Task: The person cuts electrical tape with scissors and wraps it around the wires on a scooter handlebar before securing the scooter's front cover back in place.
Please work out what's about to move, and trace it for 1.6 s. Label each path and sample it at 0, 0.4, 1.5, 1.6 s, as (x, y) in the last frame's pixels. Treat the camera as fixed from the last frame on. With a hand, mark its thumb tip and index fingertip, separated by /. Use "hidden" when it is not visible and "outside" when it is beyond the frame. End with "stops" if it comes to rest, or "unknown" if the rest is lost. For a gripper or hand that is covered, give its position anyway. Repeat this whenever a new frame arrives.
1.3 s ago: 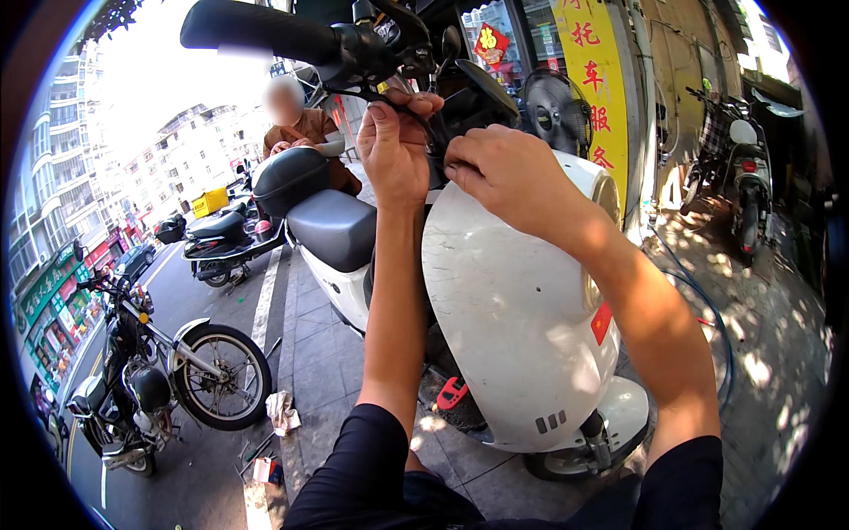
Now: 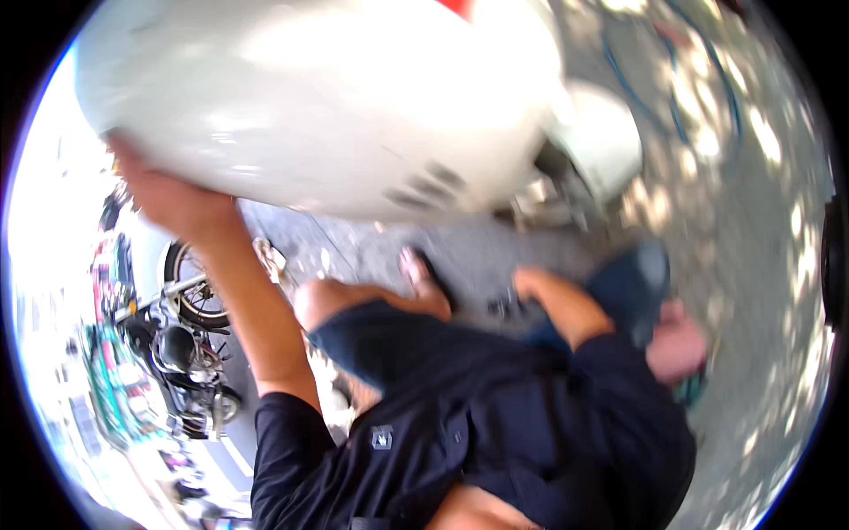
left hand: (117, 134)/(128, 100) (158, 122)/(159, 83) (118, 213)/(126, 200) (116, 210)/(123, 199)
right hand: (512, 295)/(510, 286) (531, 287)/(531, 277) (208, 155)/(225, 163) (211, 134)/(227, 143)

